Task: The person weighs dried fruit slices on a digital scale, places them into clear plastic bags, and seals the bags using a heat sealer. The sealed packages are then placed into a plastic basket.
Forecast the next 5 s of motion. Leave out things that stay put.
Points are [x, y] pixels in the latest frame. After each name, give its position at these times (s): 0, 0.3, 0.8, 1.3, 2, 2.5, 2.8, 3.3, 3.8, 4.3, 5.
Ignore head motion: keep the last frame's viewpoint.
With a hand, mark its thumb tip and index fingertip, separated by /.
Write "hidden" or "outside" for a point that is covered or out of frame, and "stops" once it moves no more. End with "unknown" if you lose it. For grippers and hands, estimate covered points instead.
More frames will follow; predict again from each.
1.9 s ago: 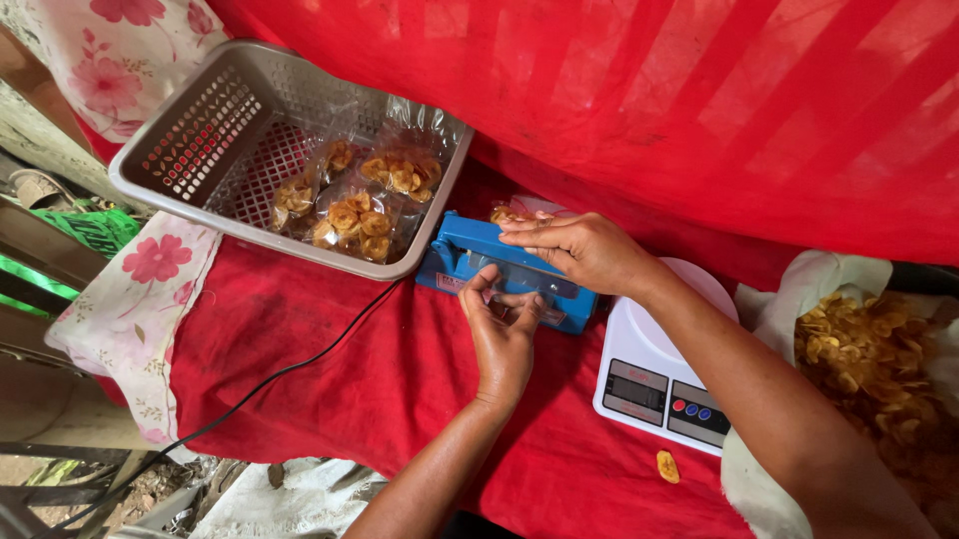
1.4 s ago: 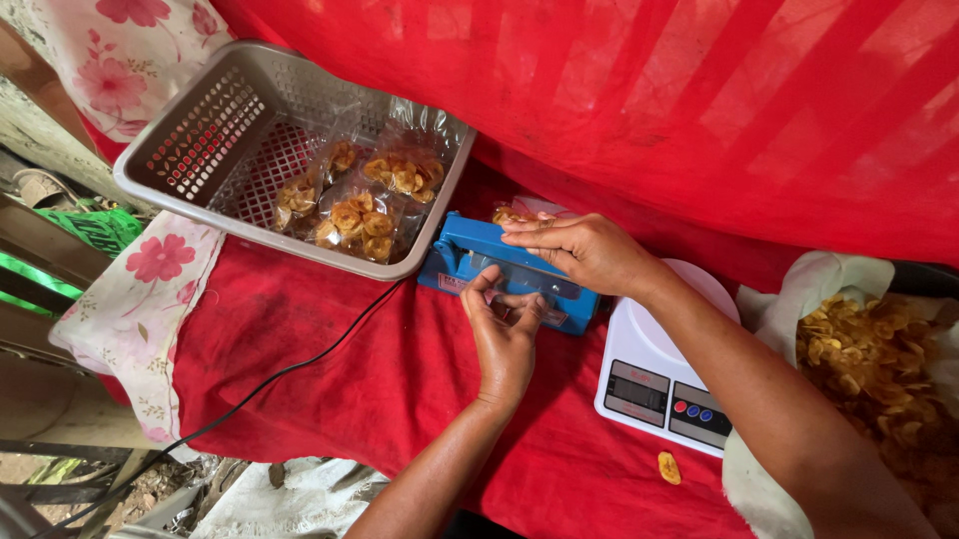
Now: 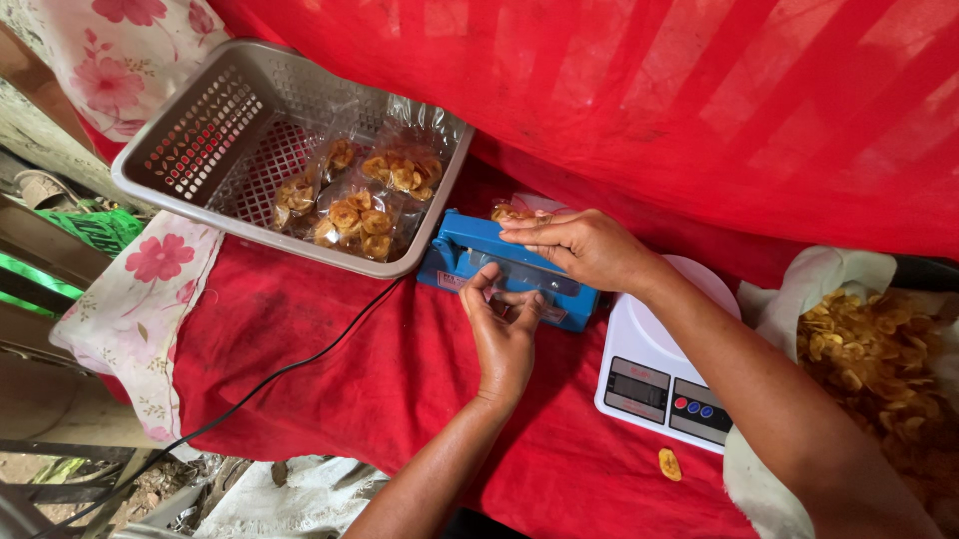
clear plastic bag of dried fruit slices: [517, 217] [517, 217] [517, 219] [515, 217] [567, 256] [726, 210] [703, 230] [686, 244] [690, 250] [685, 252] [693, 325]
left hand: [535, 297]/[497, 269] [537, 297]/[497, 268] [537, 299]/[498, 269] [535, 300]/[496, 271] [582, 305]/[543, 265] [702, 267]/[658, 199] [693, 257]/[672, 224] [662, 244]/[648, 257] [666, 253]/[666, 246] [648, 243]/[662, 241] [664, 302]/[658, 249]
right hand: [529, 250]/[505, 232] [530, 250]/[504, 232] [530, 251]/[504, 234] [529, 252]/[504, 234] [644, 261]/[598, 206] [727, 249]/[707, 203] [696, 253]/[688, 225] [679, 256]/[660, 243] [683, 257]/[670, 248] [715, 240]/[699, 233] [687, 278]/[673, 285]

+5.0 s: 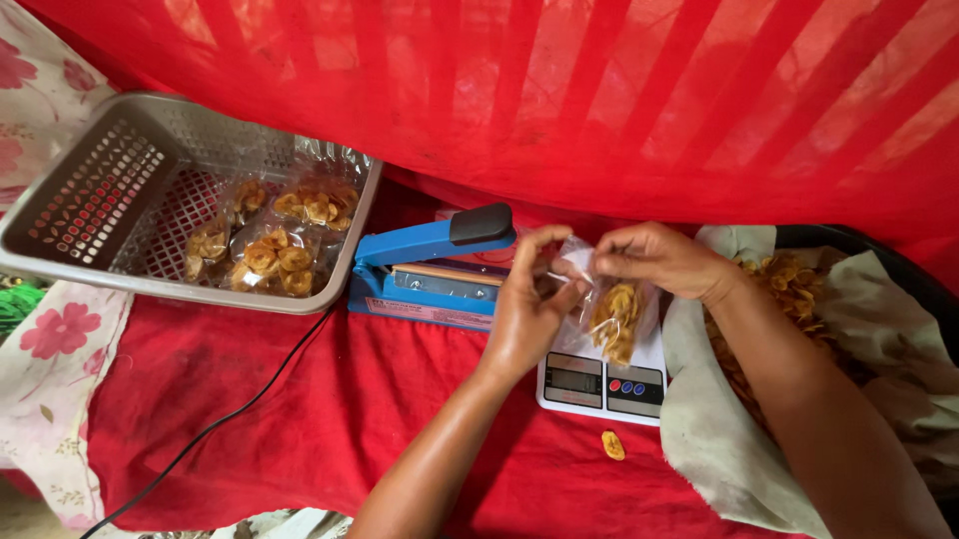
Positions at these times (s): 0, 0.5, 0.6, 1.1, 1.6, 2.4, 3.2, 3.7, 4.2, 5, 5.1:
clear plastic bag of dried fruit slices: [610, 307] [547, 271] [523, 265] [460, 267] [462, 265] [448, 277] [441, 235] stops
left hand: [580, 291]/[565, 243] [505, 321]/[503, 292] [496, 318]/[490, 289] [457, 311]/[450, 298] stops
right hand: [599, 265]/[589, 274] [562, 236]/[545, 219] [521, 220]/[508, 215] [442, 215]/[432, 207] [447, 218]/[437, 214] [448, 252]/[422, 237] [461, 266]/[436, 251] stops

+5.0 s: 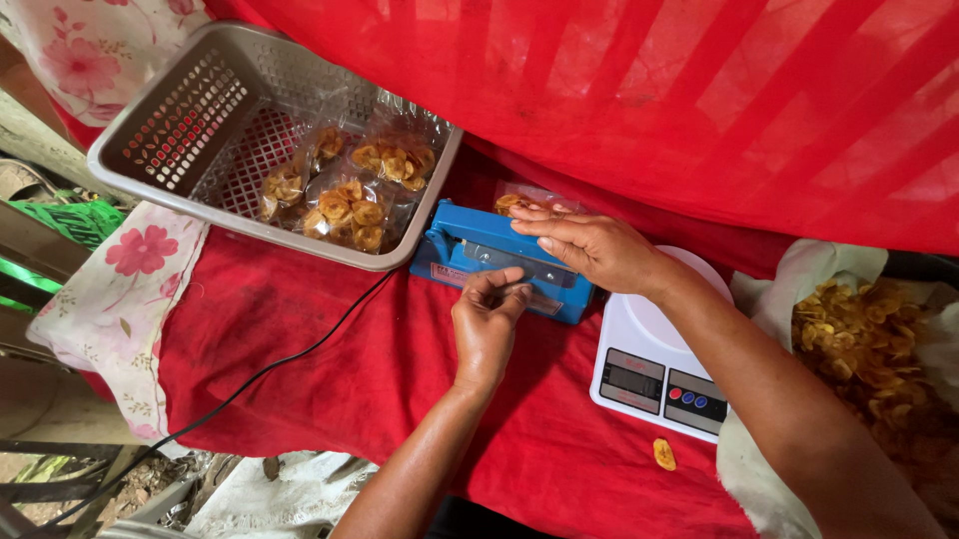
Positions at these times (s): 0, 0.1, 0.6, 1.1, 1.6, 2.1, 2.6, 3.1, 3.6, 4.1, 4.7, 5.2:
clear plastic bag of dried fruit slices: [523, 205] [523, 205] [523, 206] [522, 206] [523, 205] [522, 206] [521, 206] [531, 242] [537, 239] [530, 200] [518, 198] [521, 196]
right hand: [543, 246]/[516, 227] [543, 246]/[516, 227] [542, 246]/[515, 227] [542, 246]/[515, 226] [542, 245]/[516, 225] [541, 245]/[514, 226] [542, 246]/[515, 226] [567, 179]/[540, 173] [557, 204]/[539, 200] [556, 182]/[545, 169] [550, 186]/[533, 171] [553, 183]/[542, 168]

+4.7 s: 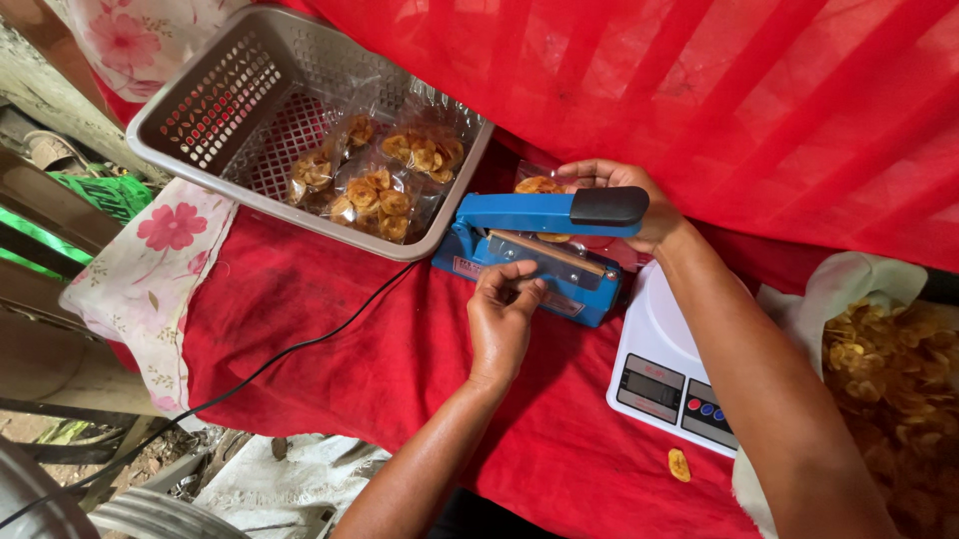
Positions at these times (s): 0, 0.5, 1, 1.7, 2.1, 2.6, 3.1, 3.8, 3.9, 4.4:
clear plastic bag of dried fruit slices: [545, 199] [548, 197] [550, 232] [547, 242] [543, 242] [538, 257] [540, 213] stops
right hand: [578, 189]/[561, 172] [581, 186]/[570, 169] [587, 193]/[562, 181] [589, 142]/[575, 120] [542, 232]/[519, 208] [555, 243]/[528, 222] stops

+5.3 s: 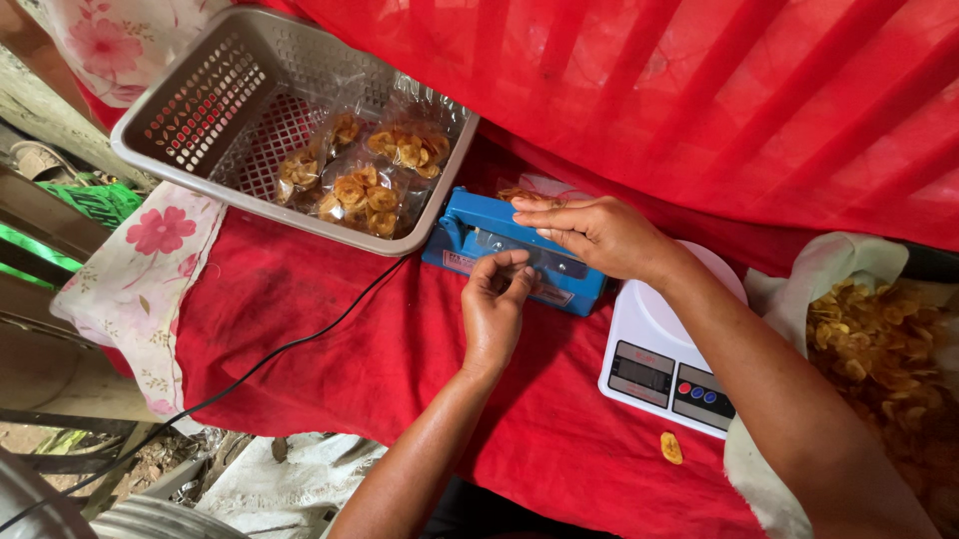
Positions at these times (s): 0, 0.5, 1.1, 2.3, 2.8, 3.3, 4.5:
clear plastic bag of dried fruit slices: [527, 202] [526, 203] [526, 203] [527, 203] [528, 202] [526, 200] [568, 188]
left hand: [528, 269]/[524, 257] [527, 269]/[524, 259] [526, 268]/[524, 258] [529, 268]/[526, 256] [527, 269]/[526, 257] [526, 267]/[524, 254] [523, 268]/[503, 253]
right hand: [544, 237]/[518, 217] [544, 236]/[517, 218] [544, 237]/[518, 218] [544, 236]/[519, 218] [545, 236]/[518, 217] [544, 236]/[517, 216] [588, 179]/[589, 169]

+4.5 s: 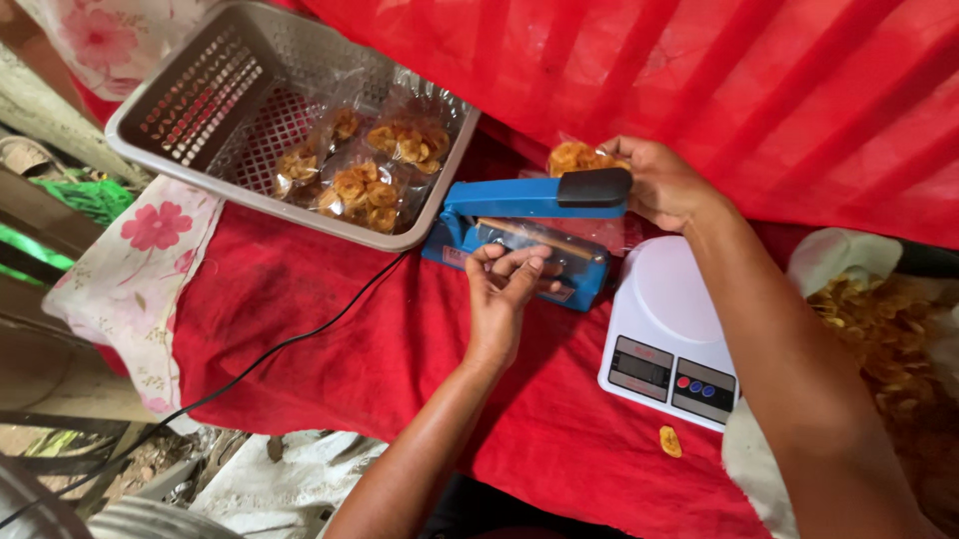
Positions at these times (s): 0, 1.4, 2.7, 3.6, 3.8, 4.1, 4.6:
clear plastic bag of dried fruit slices: [574, 180] [575, 212] [549, 219] [539, 244] [535, 247] stops
left hand: [529, 260]/[508, 245] [549, 274]/[557, 272] [532, 266]/[529, 255] stops
right hand: [593, 172]/[594, 162] [593, 187]/[579, 159] [573, 175]/[546, 162] [529, 186]/[512, 156] [538, 202]/[520, 179] [541, 210]/[523, 188] [546, 216]/[530, 196]

